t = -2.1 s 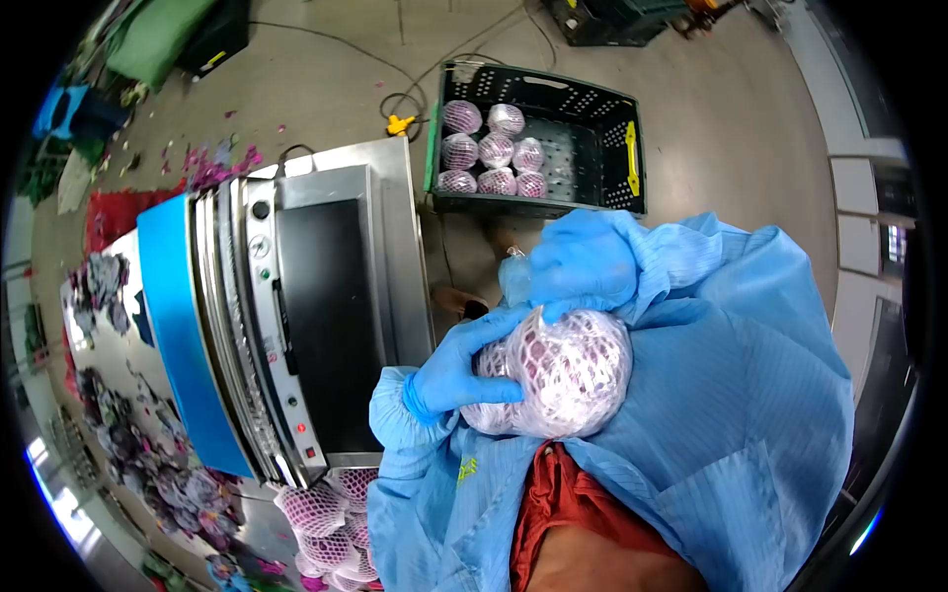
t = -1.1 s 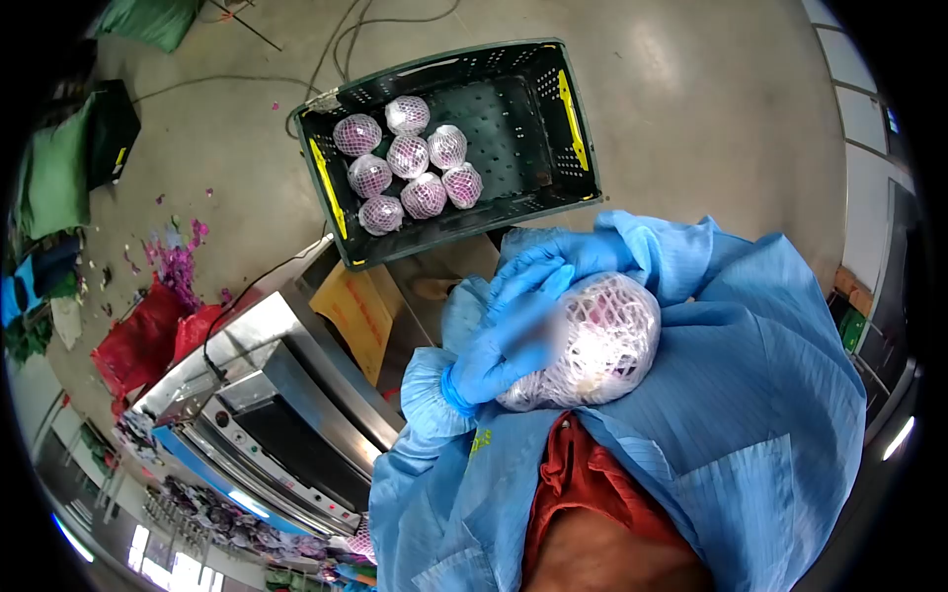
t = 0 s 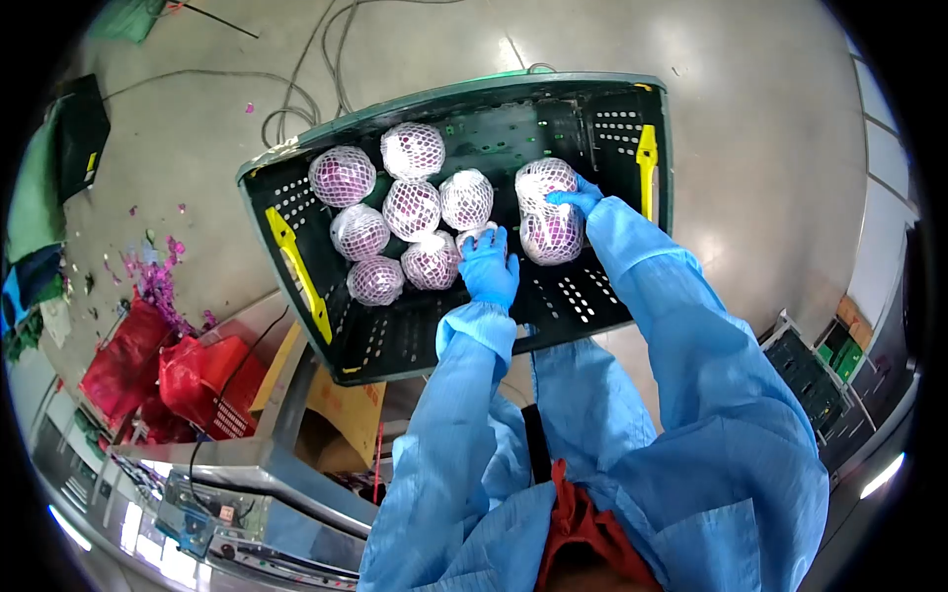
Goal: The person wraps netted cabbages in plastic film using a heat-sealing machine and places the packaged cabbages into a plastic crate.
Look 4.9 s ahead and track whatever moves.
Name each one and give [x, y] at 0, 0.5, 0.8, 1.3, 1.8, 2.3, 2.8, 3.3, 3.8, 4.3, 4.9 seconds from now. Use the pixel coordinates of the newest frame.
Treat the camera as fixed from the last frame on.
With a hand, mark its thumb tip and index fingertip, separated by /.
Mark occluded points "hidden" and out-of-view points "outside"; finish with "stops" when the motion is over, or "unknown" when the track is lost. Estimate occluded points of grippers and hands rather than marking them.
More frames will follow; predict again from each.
film-wrapped pair of netted cabbages: [550, 212] [525, 220] [525, 217] hidden hidden hidden hidden hidden hidden hidden hidden
red cabbage in white foam net: hidden hidden hidden hidden outside outside [399, 583] outside outside outside outside
red cabbage in white foam net: hidden hidden hidden hidden outside outside [384, 589] outside outside outside outside
left hand: [511, 256]/[501, 229] [489, 269]/[500, 239] [505, 303]/[488, 267] outside/[381, 589] outside [397, 589]/[419, 588] [397, 584]/[403, 573] outside outside outside outside
right hand: [549, 200]/[548, 171] [519, 212]/[532, 178] [527, 241]/[562, 213] outside outside outside/[369, 588] [389, 591]/[380, 581] outside outside outside/[233, 583] outside/[222, 579]

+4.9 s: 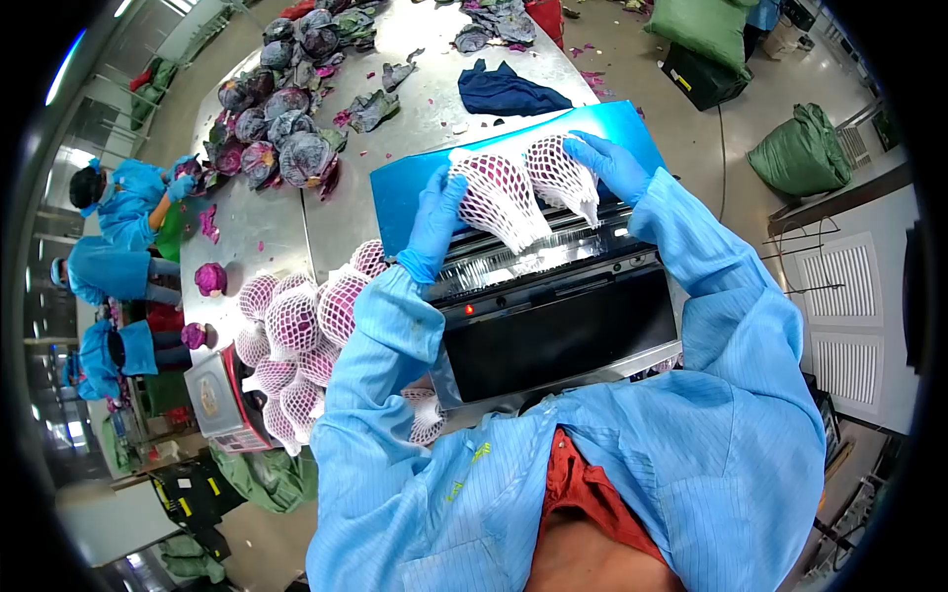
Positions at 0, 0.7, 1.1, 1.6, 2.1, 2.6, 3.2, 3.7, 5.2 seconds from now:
red cabbage in white foam net: [493, 192] [492, 194] [492, 194] [484, 179] [531, 320] [539, 355] [536, 364] [537, 365] [496, 183]
red cabbage in white foam net: [561, 172] [563, 171] [563, 171] [562, 163] [612, 281] [606, 327] [604, 341] [603, 345] [561, 166]
clear plastic wrapping film: [533, 258] [554, 259] [557, 259] [522, 184] [558, 268] [564, 301] [570, 356] [570, 357] [559, 249]
left hand: [456, 174]/[449, 167] [453, 274]/[458, 283] [436, 308]/[442, 320] [482, 204]/[455, 162] [489, 300]/[508, 307] [510, 404]/[506, 383] [459, 363]/[467, 376] [494, 346]/[483, 333] [435, 162]/[439, 160]
right hand: [568, 144]/[565, 140] [647, 218]/[652, 232] [674, 225]/[680, 241] [582, 198]/[560, 128] [620, 277]/[609, 273] [655, 349]/[638, 299] [664, 312]/[665, 327] [610, 313]/[617, 313] [623, 146]/[619, 135]

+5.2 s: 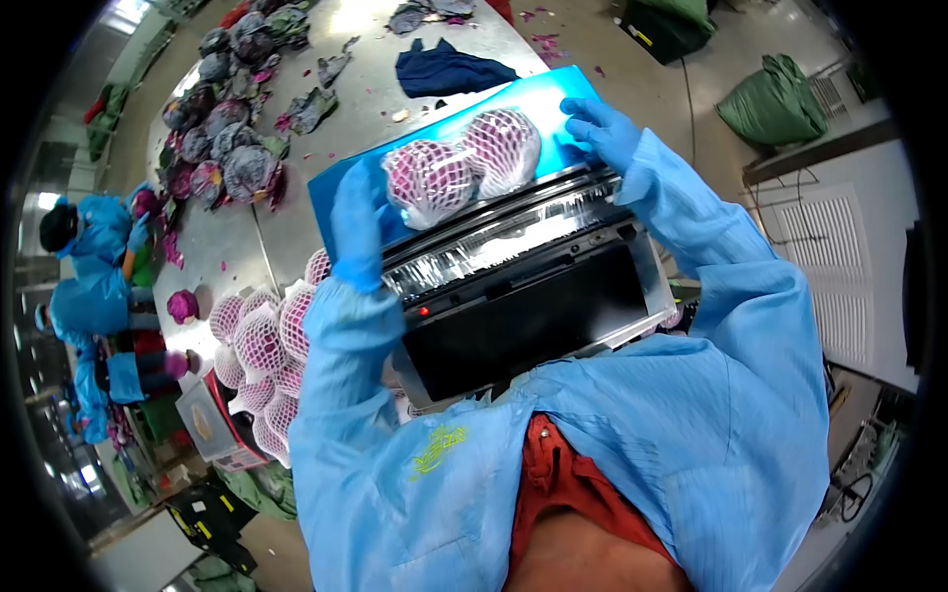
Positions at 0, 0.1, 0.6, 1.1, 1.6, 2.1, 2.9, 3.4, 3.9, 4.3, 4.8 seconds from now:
red cabbage in white foam net: [430, 181] [430, 181] [430, 181] [430, 181] [434, 227] [485, 340] [492, 367] [498, 368] [559, 426] [568, 480] [579, 498]
red cabbage in white foam net: [501, 149] [501, 149] [501, 149] [501, 149] [527, 200] [557, 320] [569, 337] [572, 341] [623, 404] [618, 476] [611, 512]
clear plastic wrapping film: [504, 240] [504, 240] [500, 243] [454, 154] [479, 225] [512, 301] [527, 354] [534, 357] hidden hidden hidden
left hand: [359, 170]/[368, 163] [365, 215]/[354, 201] [400, 274]/[407, 281] [370, 204]/[332, 163] [404, 238]/[411, 226] [458, 383]/[440, 350] [428, 373]/[427, 379] [466, 351]/[459, 345] [582, 414]/[608, 366] [587, 495]/[621, 440] [614, 518]/[640, 446]
right hand: [567, 120]/[563, 106] [604, 142]/[607, 131] [594, 195]/[598, 209] [561, 119]/[535, 69] [528, 186]/[527, 166] [611, 337]/[595, 265] [621, 295]/[629, 312] [579, 301]/[592, 302] [632, 365]/[644, 357] [645, 441]/[657, 424] [607, 476]/[615, 472]

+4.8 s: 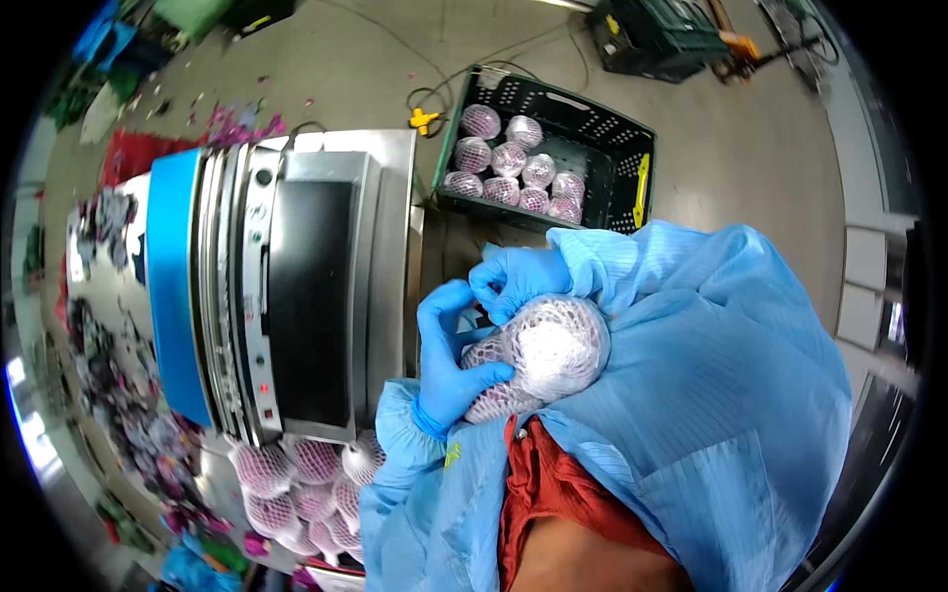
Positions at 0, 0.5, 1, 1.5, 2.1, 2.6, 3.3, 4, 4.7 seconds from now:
red cabbage in white foam net: [498, 376] [578, 243] [602, 201] [591, 219] hidden hidden hidden hidden hidden
red cabbage in white foam net: [557, 345] [609, 213] [603, 177] [596, 199] hidden hidden hidden hidden hidden
red cabbage in white foam net: hidden hidden hidden hidden hidden [302, 573] [319, 573] [317, 562] [312, 539]
red cabbage in white foam net: hidden hidden hidden hidden hidden [280, 577] [302, 570] [300, 563] [205, 535]
left hand: [516, 370]/[451, 275] [579, 204]/[583, 205] [582, 177]/[578, 185] [572, 208]/[579, 199] [548, 188]/[537, 174] [384, 475]/[369, 469] [323, 552]/[330, 573] [320, 534]/[323, 567] [303, 529]/[304, 548]
right hand: [489, 328]/[499, 312] [632, 197]/[593, 198] [606, 180]/[604, 182] [586, 207]/[614, 196] [552, 194]/[553, 175] [357, 470]/[346, 471] [306, 561]/[288, 570] [306, 574]/[287, 559] [184, 533]/[193, 521]

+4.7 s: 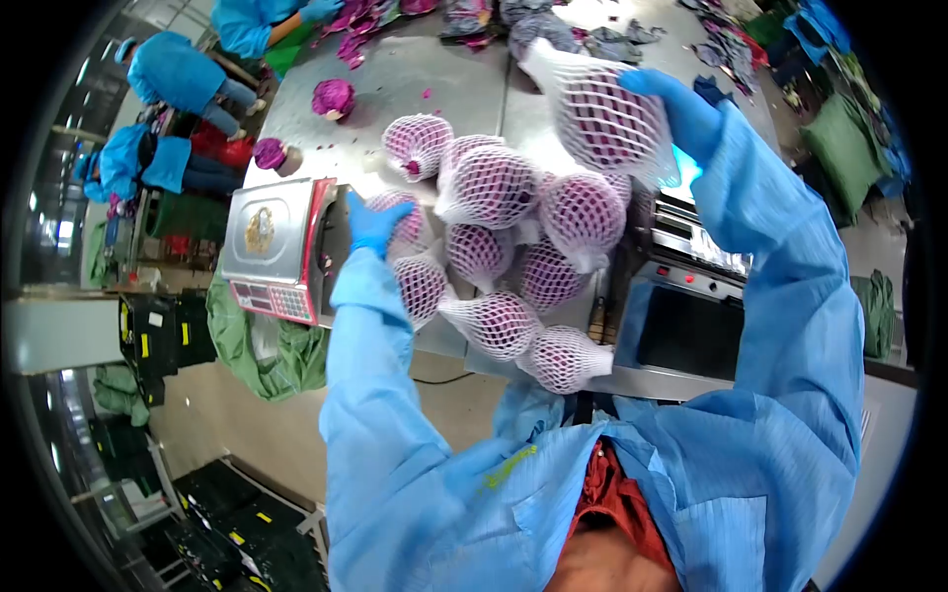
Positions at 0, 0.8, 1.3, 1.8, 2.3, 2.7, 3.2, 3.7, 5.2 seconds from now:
red cabbage in white foam net: [394, 219] [758, 203] [758, 192] [761, 202] [757, 198] [751, 195] [751, 195] [751, 195] [704, 347]
red cabbage in white foam net: [604, 115] [815, 223] [802, 220] [807, 220] [798, 219] [801, 223] [801, 223] [801, 223] [758, 355]
clear plastic wrapping film: hidden [796, 273] [796, 273] [796, 273] [796, 273] [796, 273] [788, 277] [811, 280] [763, 304]
left hand: [407, 205]/[353, 187] [776, 178]/[748, 163] [770, 169]/[747, 161] [767, 171]/[759, 167] [760, 165]/[743, 169] [702, 263]/[681, 244] [710, 240]/[705, 247] [715, 245]/[715, 259] [716, 312]/[707, 337]
right hand: [626, 77]/[593, 86] [825, 197]/[803, 202] [809, 206]/[796, 193] [818, 207]/[800, 195] [816, 209]/[805, 195] [821, 294]/[818, 305] [810, 285]/[807, 296] [830, 299]/[832, 308] [782, 344]/[763, 352]

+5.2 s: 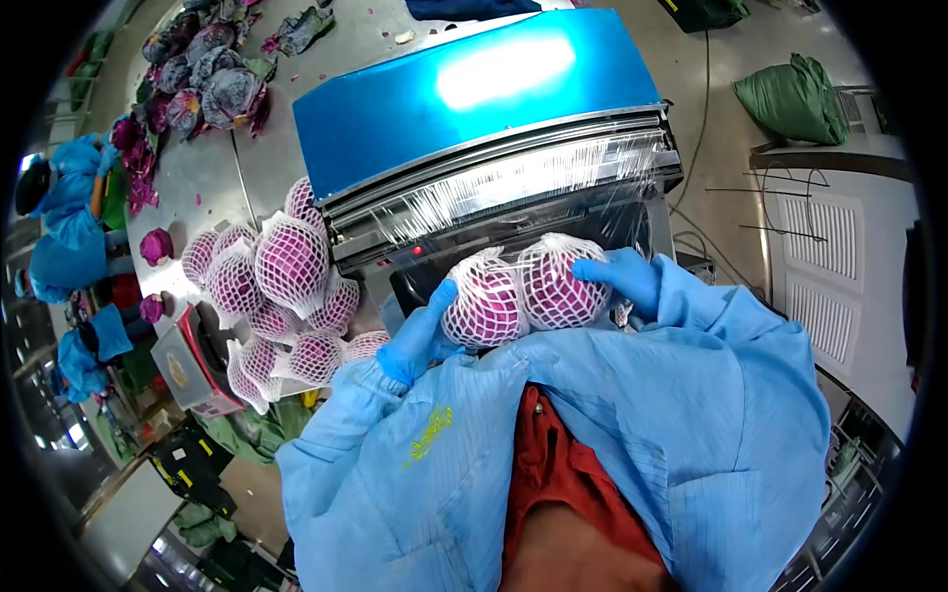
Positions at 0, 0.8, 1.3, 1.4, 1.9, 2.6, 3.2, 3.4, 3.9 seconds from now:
red cabbage in white foam net: [483, 303] [482, 309] [491, 303] [492, 294] [481, 343] [434, 112] stops
red cabbage in white foam net: [563, 283] [569, 285] [568, 278] [567, 271] [570, 317] [519, 83] stops
clear plastic wrapping film: [521, 229] [531, 304] [528, 293] [529, 286] [525, 331] [478, 97] [520, 179] [512, 182] [499, 160]
left hand: [447, 281]/[475, 295] [402, 323]/[408, 323] [441, 292]/[431, 297] [448, 274]/[441, 275] [452, 293]/[465, 284] [380, 70]/[396, 64] [373, 237]/[356, 216] [391, 236]/[393, 241] [261, 250]/[285, 269]
right hand: [576, 269]/[576, 272] [655, 269]/[656, 291] [602, 248]/[612, 249] [587, 242]/[596, 240] [572, 261]/[558, 264] [522, 21]/[507, 31] [656, 143]/[664, 146] [629, 151]/[633, 166] [724, 109]/[714, 126]

